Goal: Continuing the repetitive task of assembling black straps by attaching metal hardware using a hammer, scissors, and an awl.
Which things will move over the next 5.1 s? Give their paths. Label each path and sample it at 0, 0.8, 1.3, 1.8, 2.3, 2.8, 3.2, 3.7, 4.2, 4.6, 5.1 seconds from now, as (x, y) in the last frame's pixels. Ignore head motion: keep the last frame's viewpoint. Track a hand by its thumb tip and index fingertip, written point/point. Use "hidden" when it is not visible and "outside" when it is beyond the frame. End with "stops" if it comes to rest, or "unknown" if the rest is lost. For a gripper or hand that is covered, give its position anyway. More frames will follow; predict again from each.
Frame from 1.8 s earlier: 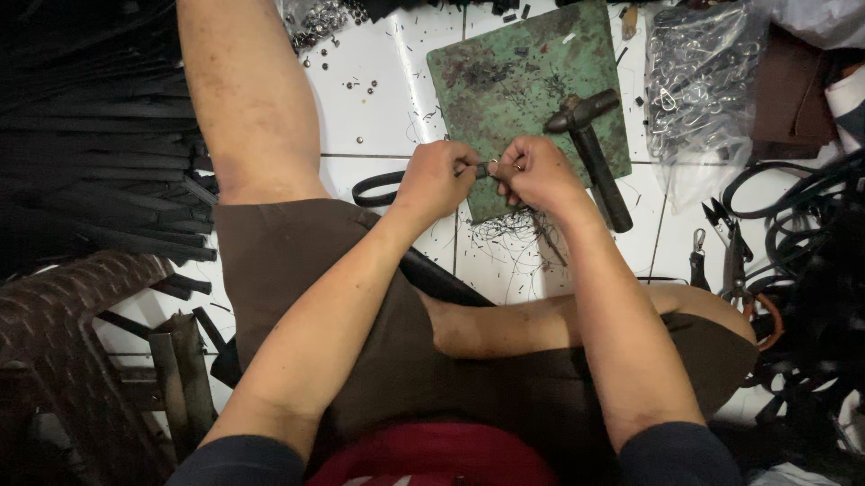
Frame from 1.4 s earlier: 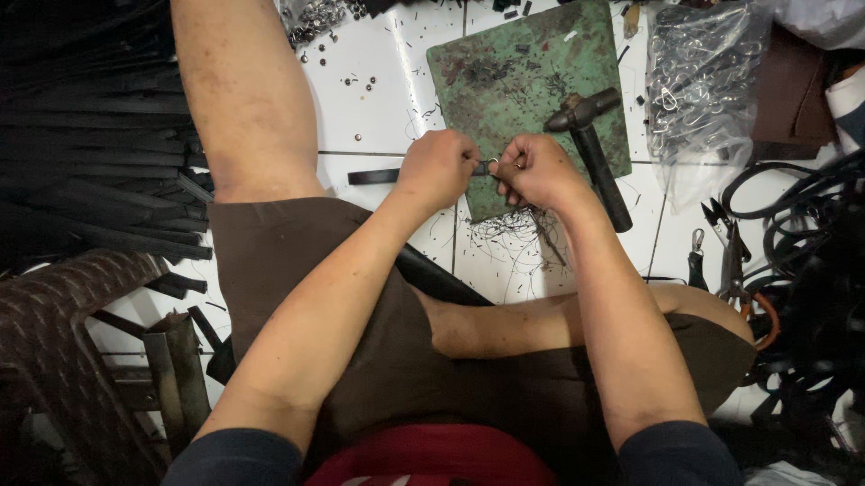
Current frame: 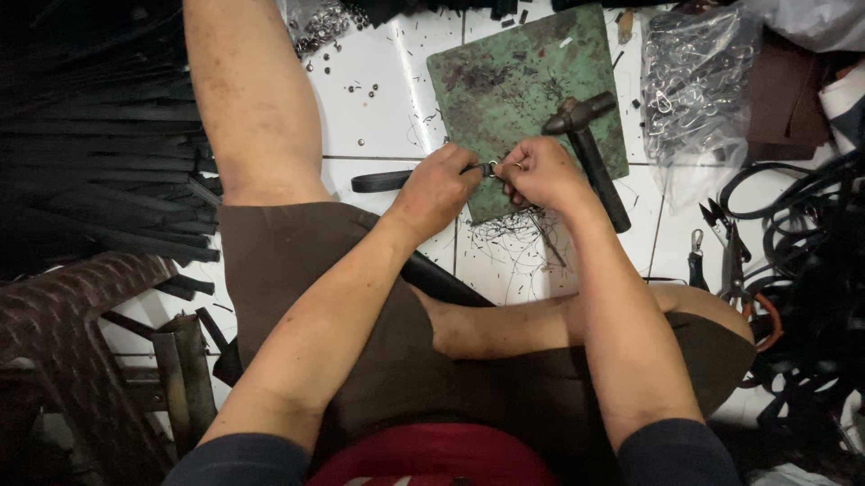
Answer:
thin metal punch awl: (550, 243) (550, 243) (550, 243) (545, 226) (560, 180) (541, 181) (545, 166) (523, 164) (510, 164) (507, 164) (498, 167)
left hand: (476, 177)/(477, 179) (477, 175)/(478, 178) (481, 174)/(478, 179) (480, 177)/(480, 179) (477, 177)/(478, 179) (475, 176)/(477, 179) (477, 176)/(478, 178) (477, 178)/(476, 179) (472, 174)/(475, 159) (473, 175)/(471, 157) (503, 178)/(507, 161)
right hand: (502, 171)/(504, 174) (504, 171)/(508, 174) (502, 174)/(509, 176) (545, 247)/(551, 236) (573, 175)/(560, 175) (555, 157)/(555, 161) (548, 161)/(549, 143) (508, 159)/(502, 157) (497, 162)/(494, 161) (494, 163)/(488, 165) (490, 173)/(488, 169)

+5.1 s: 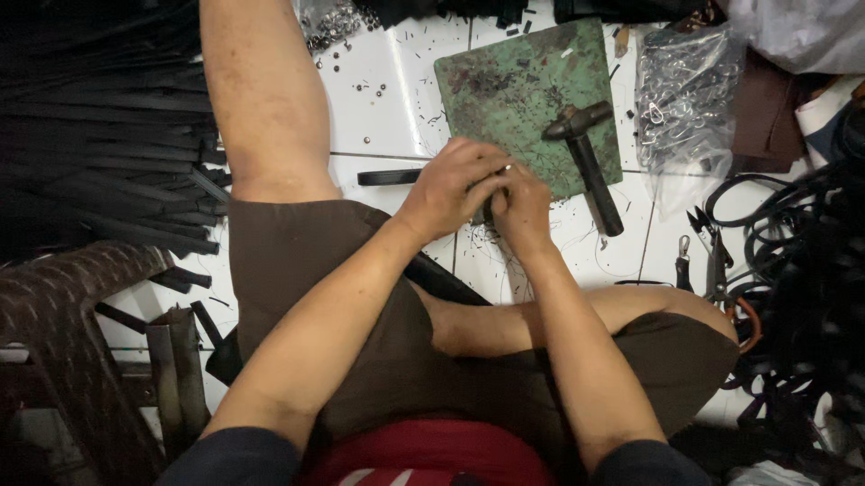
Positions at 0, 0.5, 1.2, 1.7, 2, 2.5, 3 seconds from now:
black strap loop with metal snap hook: (403, 177) (402, 180) (403, 182) (400, 181) (401, 179) (399, 197) (413, 209)
thin metal punch awl: (503, 169) (491, 171) (493, 173) (484, 168) (494, 169) (499, 228) (517, 237)
dark-handled hammer: (587, 161) (586, 157) (578, 214) (586, 152) (589, 166) stops
left hand: (507, 179)/(512, 163) (487, 173)/(496, 172) (485, 181)/(495, 179) (483, 174)/(488, 166) (474, 176)/(472, 165) (478, 204)/(473, 201) (461, 199)/(468, 194)
right hand: (492, 175)/(489, 172) (577, 163)/(594, 146) (564, 232)/(564, 189) (582, 159)/(593, 132) (513, 166)/(512, 175) (500, 245)/(491, 244) (527, 255)/(529, 249)

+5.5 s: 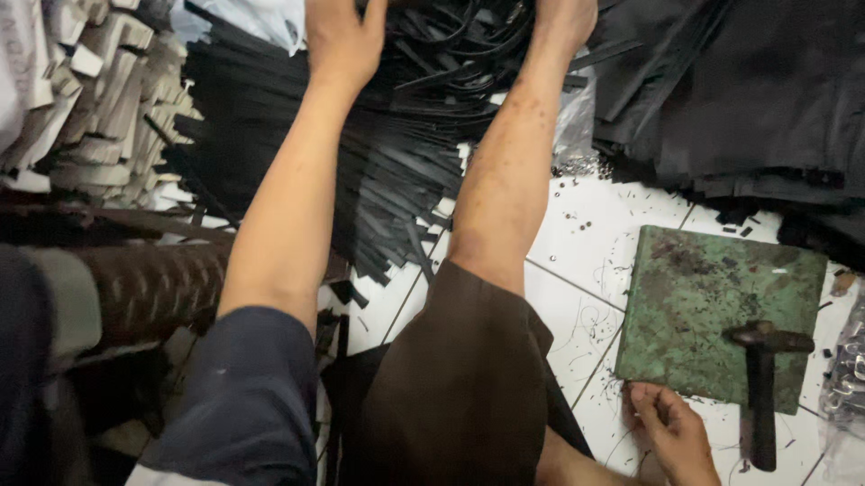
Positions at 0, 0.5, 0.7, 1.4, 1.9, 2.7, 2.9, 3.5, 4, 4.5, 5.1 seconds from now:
black strap strip: hidden hidden hidden (603, 464) (668, 483) (558, 461) (554, 465) outside outside outside outside
right hand: (640, 396)/(632, 393) (640, 402)/(634, 396) (651, 411)/(645, 398) outside/(783, 478) outside outside outside outside outside outside outside

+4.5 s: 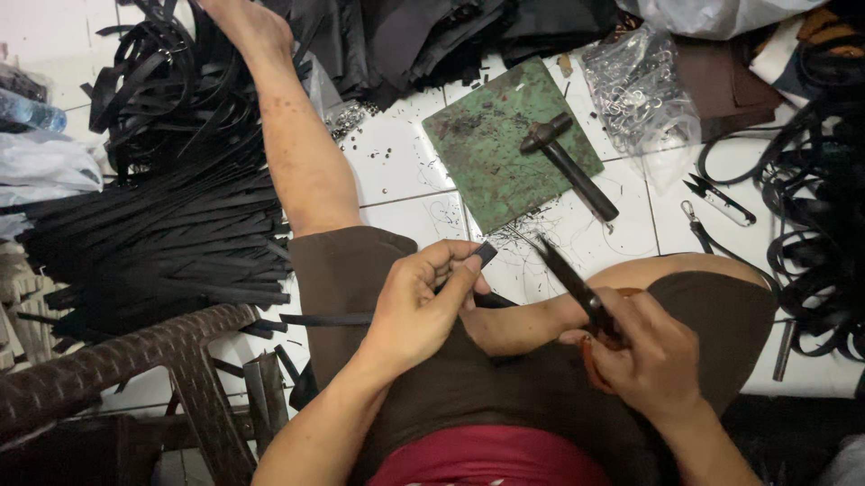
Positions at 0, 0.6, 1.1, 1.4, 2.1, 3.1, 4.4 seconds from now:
black strap strip: (370, 319) (365, 333) (450, 277) (454, 288) (446, 285) (358, 210) (436, 250)
orange-handled scissors: (593, 309) (573, 302) (597, 318) (581, 315) (588, 301) (763, 253) (763, 253)
left hand: (478, 263)/(486, 258) (480, 255)/(496, 260) (481, 277)/(486, 247) (489, 288)/(487, 260) (488, 289)/(490, 276) (365, 218)/(370, 211) (468, 246)/(480, 246)
right hand: (584, 334)/(593, 294) (572, 327)/(581, 286) (576, 349)/(589, 307) (569, 342)/(581, 296) (592, 329)/(599, 284) (739, 209)/(750, 199) (504, 227)/(499, 226)

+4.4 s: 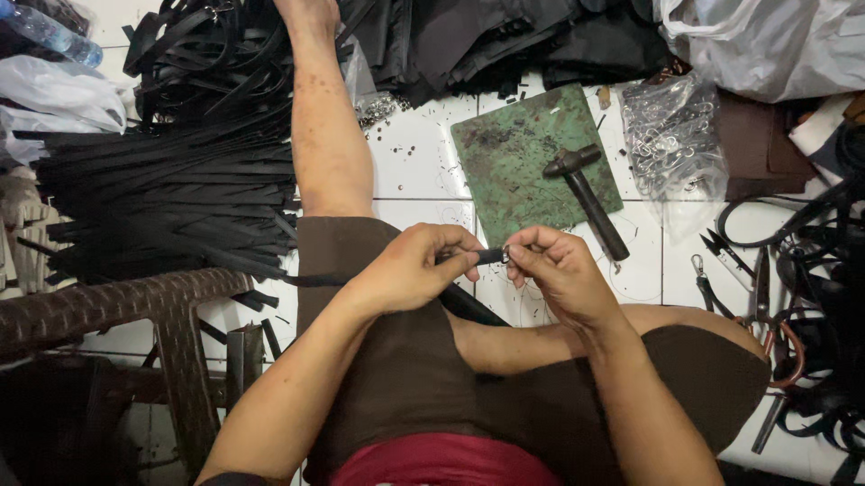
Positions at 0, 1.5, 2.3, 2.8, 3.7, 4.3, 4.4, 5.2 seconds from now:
black strap strip: (439, 259) (453, 266) (458, 266) (464, 245) (451, 202) (402, 221) stops
silver metal snap hook: (511, 252) (514, 261) (518, 262) (536, 241) (517, 222) (508, 212) stops
left hand: (473, 261)/(484, 264) (491, 271)/(499, 269) (491, 269)/(498, 275) (437, 239)/(431, 249) (457, 201)/(458, 184) (462, 203)/(461, 204) (458, 201)/(459, 202) (469, 211)/(481, 202)
right hand: (512, 249)/(507, 247) (507, 265)/(505, 267) (509, 267)/(507, 266) (524, 243)/(523, 238) (495, 211)/(506, 212) (490, 211)/(499, 212) stops

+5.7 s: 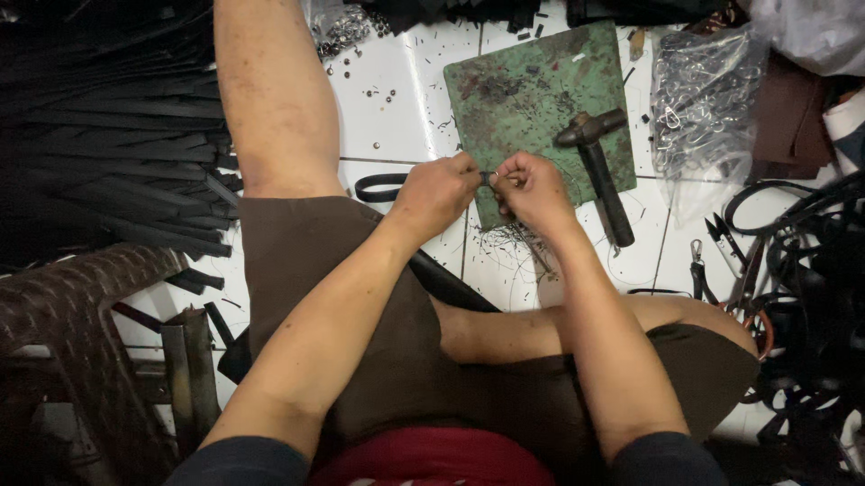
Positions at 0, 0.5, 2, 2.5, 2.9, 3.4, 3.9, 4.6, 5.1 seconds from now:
thin metal punch awl: hidden (537, 254) (537, 254) (537, 254) (531, 243) (545, 174) (523, 167) (562, 168) (514, 173)
right hand: (494, 182)/(496, 178) (494, 184)/(502, 179) (504, 183)/(508, 179) (509, 186)/(527, 177) (528, 264)/(537, 246) (540, 177)/(546, 168) (517, 169)/(523, 161) (562, 164)/(561, 153) (511, 170)/(505, 167)

